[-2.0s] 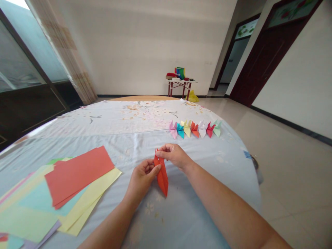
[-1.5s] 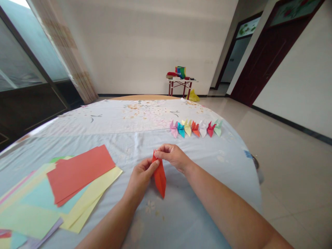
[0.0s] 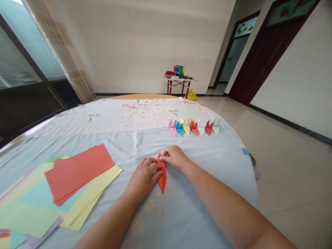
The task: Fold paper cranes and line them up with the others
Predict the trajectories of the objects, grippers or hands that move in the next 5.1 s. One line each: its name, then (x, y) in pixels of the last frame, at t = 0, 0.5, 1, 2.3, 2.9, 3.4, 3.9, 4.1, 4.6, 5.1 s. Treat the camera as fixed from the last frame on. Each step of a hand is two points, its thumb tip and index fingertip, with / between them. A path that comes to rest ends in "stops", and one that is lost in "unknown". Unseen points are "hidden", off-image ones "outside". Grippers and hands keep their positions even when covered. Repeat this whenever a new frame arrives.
left hand: (162, 172)/(165, 169) (163, 176)/(166, 169) (154, 175)/(166, 168) (159, 167)/(160, 171) (160, 166)/(159, 170) (159, 166)/(159, 164) (160, 168)/(159, 166) (159, 168)/(158, 166) (159, 168)/(159, 165) (159, 170)/(162, 170)
right hand: (160, 159)/(164, 160) (168, 170)/(161, 167) (166, 177)/(165, 175) (164, 165)/(168, 168) (161, 164)/(167, 167) (161, 164)/(167, 165) (161, 166)/(167, 165) (161, 166)/(169, 164) (163, 165)/(170, 164) (164, 164)/(168, 164)

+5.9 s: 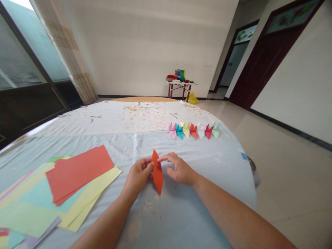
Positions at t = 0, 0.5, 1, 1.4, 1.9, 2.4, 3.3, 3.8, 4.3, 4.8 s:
left hand: (156, 162)/(156, 162) (157, 166)/(155, 162) (153, 177)/(162, 175) (157, 180)/(161, 179) (157, 177)/(159, 178) (158, 171)/(154, 179) (157, 171)/(157, 166) (157, 172)/(158, 164) (157, 173)/(159, 168) (158, 173)/(161, 171)
right hand: (169, 169)/(158, 162) (162, 174)/(159, 170) (163, 179)/(160, 174) (163, 178)/(161, 175) (162, 175)/(163, 173) (160, 172)/(166, 173) (160, 171)/(165, 169) (160, 170)/(165, 168) (157, 159)/(164, 161) (156, 155)/(164, 157)

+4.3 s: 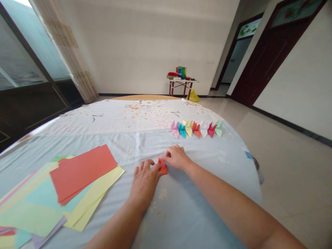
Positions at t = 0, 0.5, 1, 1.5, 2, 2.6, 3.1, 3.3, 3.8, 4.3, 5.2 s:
red-orange folded paper crane: (162, 167) (162, 167) (162, 167) (159, 167) (162, 158) (160, 159) (158, 157) (160, 157) (158, 156) (156, 155) (160, 156)
left hand: (161, 172)/(162, 167) (161, 172)/(164, 170) (160, 171)/(162, 165) (159, 169)/(159, 161) (155, 155)/(154, 155) (161, 161)/(153, 152) (161, 161)/(150, 151) (163, 162)/(151, 151) (161, 162)/(152, 152) (160, 161)/(157, 154) (164, 165)/(159, 160)
right hand: (160, 158)/(167, 159) (159, 154)/(167, 156) (162, 163)/(169, 161) (160, 168)/(165, 167) (165, 157)/(167, 158) (164, 156)/(165, 157) (164, 159)/(163, 157) (164, 159)/(164, 158) (161, 166)/(161, 159) (165, 161)/(162, 158) (164, 159)/(163, 156)

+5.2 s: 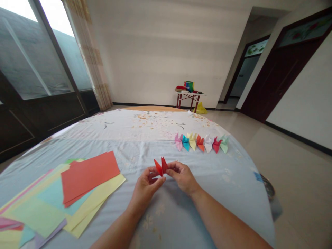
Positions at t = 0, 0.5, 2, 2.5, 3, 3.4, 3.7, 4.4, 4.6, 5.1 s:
red-orange folded paper crane: (161, 167) (163, 167) (165, 175) stops
left hand: (165, 178)/(161, 171) (163, 175)/(161, 172) (164, 183)/(163, 179) (171, 197)/(170, 188) (171, 199)/(169, 184) (171, 198)/(168, 186) (171, 199)/(168, 185) (171, 199)/(169, 184) (170, 199)/(169, 185) (168, 194)/(169, 191)
right hand: (166, 171)/(165, 169) (165, 173)/(165, 171) (166, 179)/(165, 171) (165, 178)/(169, 171) (164, 172)/(169, 166) (162, 168)/(168, 163) (161, 170)/(168, 164) (165, 171)/(173, 168) (164, 172)/(172, 169) (165, 175)/(172, 173)

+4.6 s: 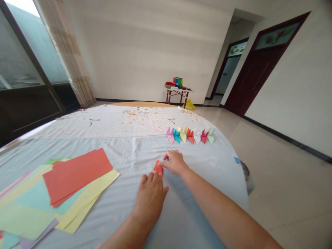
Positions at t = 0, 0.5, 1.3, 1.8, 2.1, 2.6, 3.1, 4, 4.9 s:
red-orange folded paper crane: (158, 168) (159, 168) (157, 167) (158, 169) (158, 169) (158, 172) (159, 174) (159, 175) (159, 171)
left hand: (164, 186)/(163, 174) (163, 181)/(163, 179) (155, 173)/(154, 167) (154, 174)/(158, 173) (156, 175)/(159, 175) (154, 178)/(158, 178) (157, 177)/(159, 177) (158, 179)/(159, 179) (158, 173)/(159, 176)
right hand: (158, 163)/(165, 161) (159, 166)/(165, 164) (159, 170)/(160, 166) (163, 174)/(162, 172) (163, 175)/(161, 175) (163, 176)/(161, 175) (166, 174)/(160, 176) (167, 175)/(161, 174) (162, 169)/(164, 170)

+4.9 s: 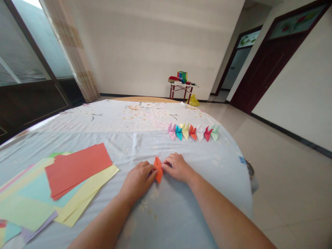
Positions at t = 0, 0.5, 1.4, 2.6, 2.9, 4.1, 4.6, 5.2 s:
left hand: (157, 172)/(158, 175) (158, 166)/(157, 168) (158, 171)/(158, 170) (158, 172)/(158, 168) (156, 173)/(160, 172) stops
right hand: (162, 167)/(164, 168) (163, 166)/(155, 163) (161, 166)/(160, 160) (165, 172)/(162, 171) (163, 173)/(161, 171) (164, 173)/(160, 171) (163, 172)/(160, 171) (165, 171)/(164, 172)

